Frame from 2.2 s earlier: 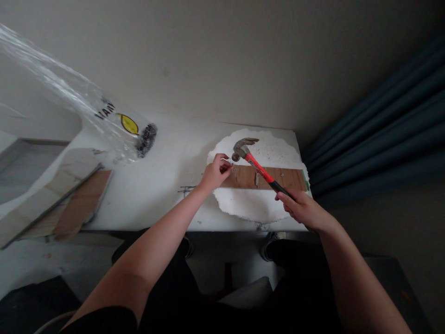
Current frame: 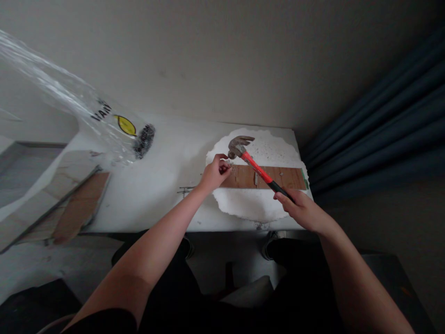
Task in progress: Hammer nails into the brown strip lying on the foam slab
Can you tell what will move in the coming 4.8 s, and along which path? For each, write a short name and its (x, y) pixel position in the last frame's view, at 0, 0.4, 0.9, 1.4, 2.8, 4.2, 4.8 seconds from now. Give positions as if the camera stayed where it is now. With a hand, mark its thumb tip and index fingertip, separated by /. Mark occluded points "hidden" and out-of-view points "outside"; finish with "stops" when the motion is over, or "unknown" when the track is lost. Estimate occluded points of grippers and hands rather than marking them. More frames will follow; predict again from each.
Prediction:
claw hammer with orange and black handle: (259, 170) (256, 173) (256, 172) (257, 172) (254, 176) stops
left hand: (230, 170)/(227, 160) (229, 171)/(227, 159) (229, 171)/(227, 159) (229, 171)/(227, 159) (231, 170)/(228, 170) (231, 173)/(225, 163) (220, 169)/(223, 160)
right hand: (275, 193)/(275, 202) (273, 195)/(275, 204) (272, 194)/(273, 203) (273, 195)/(275, 204) (270, 199)/(271, 208) stops

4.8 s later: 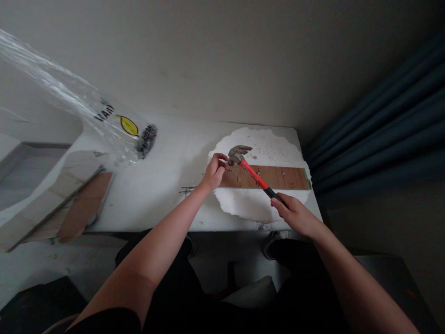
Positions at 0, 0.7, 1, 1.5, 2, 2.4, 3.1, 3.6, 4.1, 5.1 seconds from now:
claw hammer with orange and black handle: (256, 177) (257, 181) (257, 180) (257, 169) stops
thin metal nail: hidden hidden hidden hidden hidden hidden (197, 175) (234, 167) stops
left hand: (222, 169)/(226, 160) (221, 167)/(224, 159) (220, 166)/(223, 159) (198, 176)/(196, 174) (195, 193)/(196, 193) (193, 185)/(196, 184) (197, 178)/(197, 178) (234, 168)/(235, 165) stops
right hand: (269, 200)/(272, 209) (270, 202)/(274, 211) (271, 199)/(273, 208) (266, 186)/(269, 192) (266, 186)/(266, 191) (265, 185)/(266, 191) stops

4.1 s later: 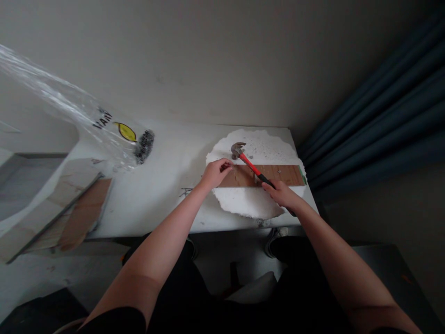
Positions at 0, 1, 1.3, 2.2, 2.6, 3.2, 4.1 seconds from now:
right hand: (262, 184)/(261, 188) (262, 184)/(260, 187) (262, 184)/(261, 188) (274, 185)/(272, 192) (278, 189)/(275, 197) (276, 191)/(274, 200) (275, 191)/(273, 199)

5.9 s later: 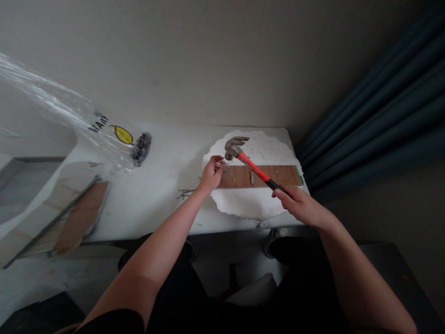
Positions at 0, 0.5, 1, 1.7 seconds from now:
claw hammer with orange and black handle: (256, 170) (253, 173) (250, 177) (251, 177)
left hand: (220, 170)/(222, 161) (220, 171)/(223, 163) (229, 171)/(226, 170) (229, 172)/(226, 172)

